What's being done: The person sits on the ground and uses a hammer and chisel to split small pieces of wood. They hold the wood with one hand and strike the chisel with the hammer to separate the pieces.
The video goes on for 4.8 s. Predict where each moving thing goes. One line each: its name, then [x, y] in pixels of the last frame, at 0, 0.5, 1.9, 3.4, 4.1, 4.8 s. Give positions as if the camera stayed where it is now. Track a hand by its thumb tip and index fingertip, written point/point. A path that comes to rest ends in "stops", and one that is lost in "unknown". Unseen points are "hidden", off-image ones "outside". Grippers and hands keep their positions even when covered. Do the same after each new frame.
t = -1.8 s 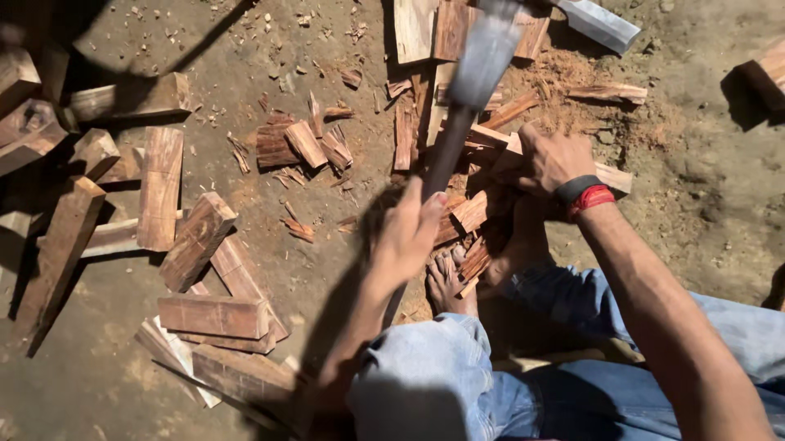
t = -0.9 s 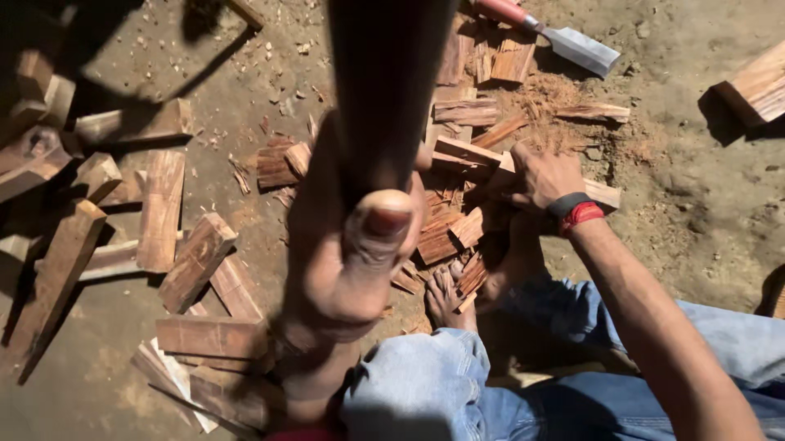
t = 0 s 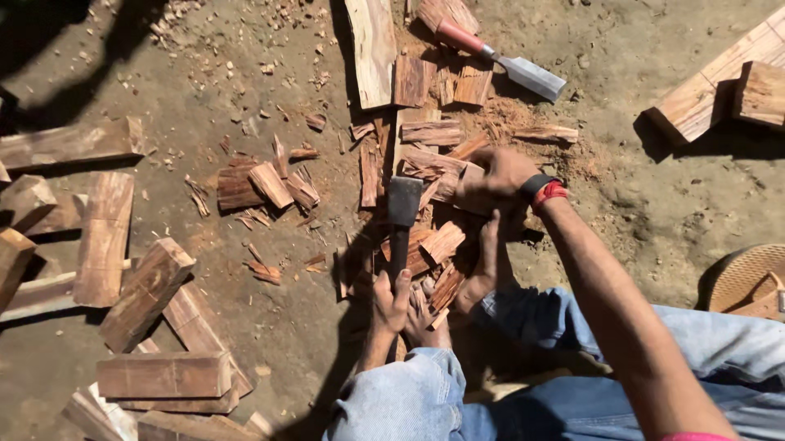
hammer-like adze with dark wooden handle: [400, 239] [404, 234] [407, 189] [382, 158] [419, 221] [380, 280]
notched wooden block: [481, 186] [486, 185] [467, 185] [465, 187] [468, 182] [466, 192]
left hand: [405, 272]/[398, 283] [407, 271]/[404, 270] [411, 229]/[417, 237] [383, 240]/[395, 264] [415, 241]/[414, 239] [397, 314]/[391, 315]
right hand: [455, 186]/[467, 151] [485, 195]/[486, 140] [467, 213]/[473, 163] [462, 214]/[469, 159] [466, 207]/[467, 154] [472, 182]/[485, 161]

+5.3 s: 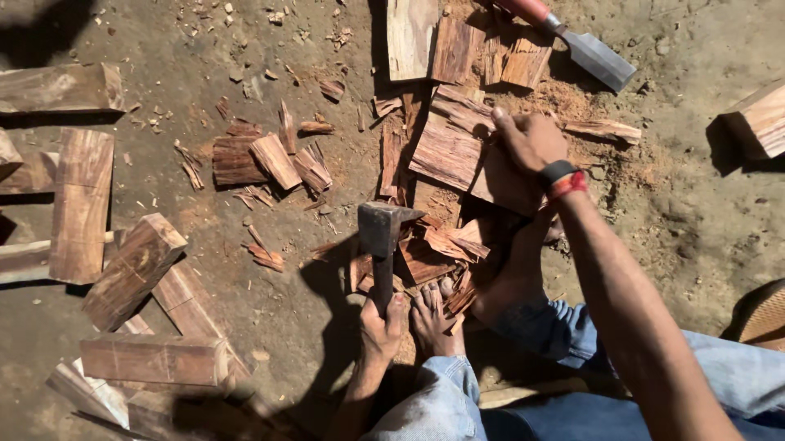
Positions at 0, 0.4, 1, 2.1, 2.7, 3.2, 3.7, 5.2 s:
hammer-like adze with dark wooden handle: [383, 260] [397, 255] [414, 176] [423, 137] [414, 160] [418, 151] [371, 210] [433, 198]
left hand: [399, 298]/[396, 297] [405, 292]/[402, 290] [402, 256]/[381, 224] [402, 247]/[400, 214] [406, 236]/[397, 228] [399, 237]/[406, 225] [374, 250]/[379, 244] [440, 228]/[436, 222]
right hand: [485, 117]/[506, 134] [526, 169]/[507, 130] [487, 203]/[503, 158] [482, 203]/[500, 161] [482, 203]/[497, 155] [480, 203]/[495, 156] [487, 189]/[491, 140] [487, 199]/[505, 154]

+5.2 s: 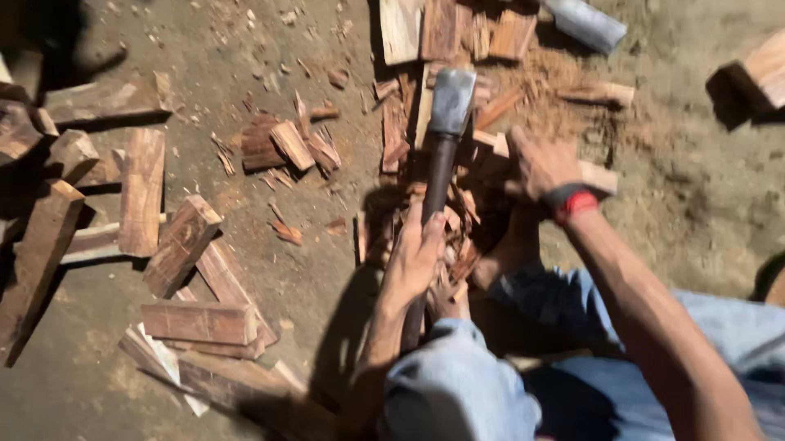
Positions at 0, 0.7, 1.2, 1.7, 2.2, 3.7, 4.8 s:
hammer-like adze with dark wooden handle: [439, 178] [413, 133] [419, 128] [398, 122] [432, 186] [434, 220] [421, 174]
notched wooden block: [521, 160] [519, 159] [520, 156] [519, 154] [517, 148] [522, 148] [511, 145]
left hand: [445, 205]/[444, 202] [413, 217]/[419, 214] [410, 214]/[416, 210] [393, 205]/[408, 197] [426, 231]/[422, 210] [438, 259]/[435, 256] [420, 222]/[423, 219]
right hand: [507, 185]/[523, 137] [509, 185]/[520, 133] [507, 183]/[521, 134] [506, 183]/[523, 136] [508, 159]/[512, 111] [529, 147]/[517, 123] [510, 169]/[518, 112]

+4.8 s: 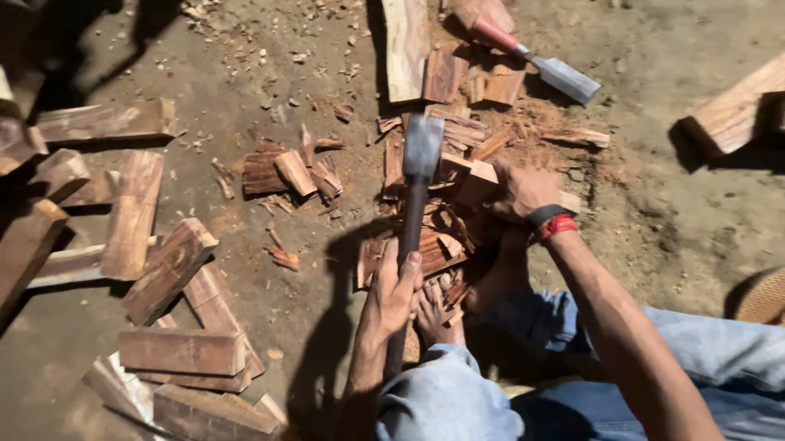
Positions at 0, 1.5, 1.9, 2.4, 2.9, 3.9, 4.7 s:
hammer-like adze with dark wooden handle: [415, 208] [421, 181] [438, 206] [441, 193] [433, 183] [390, 306] [417, 300]
notched wooden block: [493, 185] [494, 189] [491, 185] [492, 185] [491, 186] [482, 205] [490, 196]
left hand: [413, 253]/[416, 250] [428, 224]/[428, 229] [444, 231]/[428, 208] [439, 232]/[438, 232] [431, 232]/[422, 223] [409, 334]/[400, 334] [430, 332]/[420, 327]
right hand: [493, 207]/[499, 156] [489, 209]/[496, 160] [488, 210]/[496, 162] [488, 212]/[500, 165] [489, 214]/[498, 164] [489, 197]/[503, 181] [466, 84]/[471, 96]

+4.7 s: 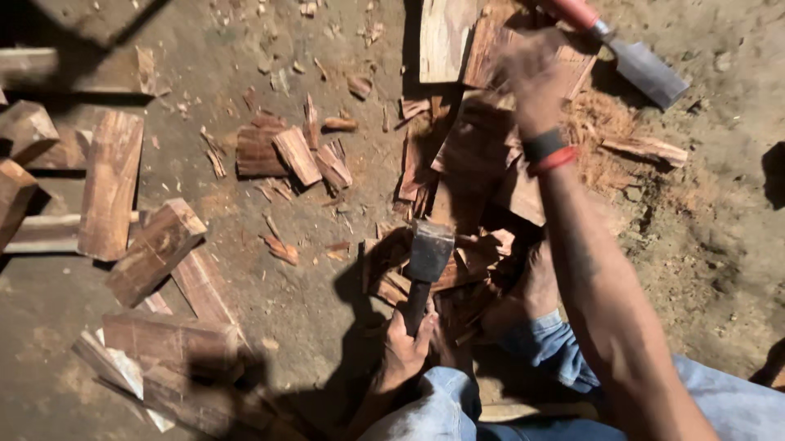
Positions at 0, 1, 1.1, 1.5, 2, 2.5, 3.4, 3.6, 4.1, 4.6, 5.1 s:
hammer-like adze with dark wooden handle: [423, 282] [421, 276] [421, 278] [419, 282] [419, 273] [417, 283] [413, 283] [413, 284] [404, 250] [436, 184] [456, 169]
notched wooden block: [518, 181] [525, 185] [525, 185] [523, 189] [525, 188] [551, 174] [545, 175] [545, 175] [532, 183] [519, 190] [514, 193]
left hand: [434, 317]/[423, 309] [433, 313]/[419, 307] [434, 312]/[419, 304] [433, 319]/[420, 311] [433, 311]/[419, 299] [433, 321]/[419, 312] [429, 320]/[416, 314] [429, 322]/[418, 313] [405, 297]/[401, 291] [423, 272]/[428, 253] [437, 258]/[435, 229]
right hand: [509, 45]/[513, 59] [504, 206]/[490, 169] [498, 210]/[495, 170] [601, 118]/[613, 94] [523, 195]/[500, 163] [512, 157]/[539, 123] [518, 112]/[526, 137] [565, 110]/[550, 116] [542, 182]/[530, 146] [498, 208]/[520, 175] [480, 209]/[516, 176]

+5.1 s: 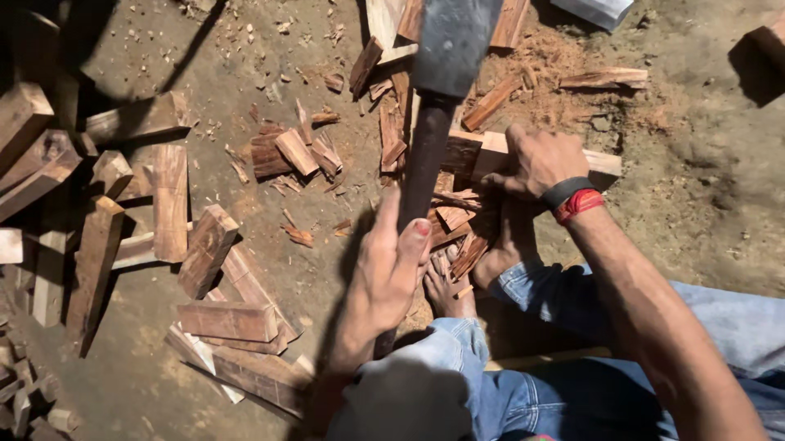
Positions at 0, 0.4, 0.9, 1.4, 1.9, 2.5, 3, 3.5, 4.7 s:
hammer-like adze with dark wooden handle: [428, 141] [383, 134] [402, 159] [398, 141] [420, 152] [430, 134] [421, 142] [423, 138] [414, 173]
left hand: [421, 224]/[422, 200] [382, 220]/[392, 202] [399, 222]/[408, 220] [396, 210]/[406, 210] [414, 217]/[423, 211] [423, 215]/[429, 203] [415, 215]/[425, 208] [420, 216]/[423, 203] [419, 200]/[424, 199]
right hand: [492, 182]/[523, 143] [496, 178]/[525, 138] [499, 178]/[527, 134] [501, 176]/[526, 130] stops

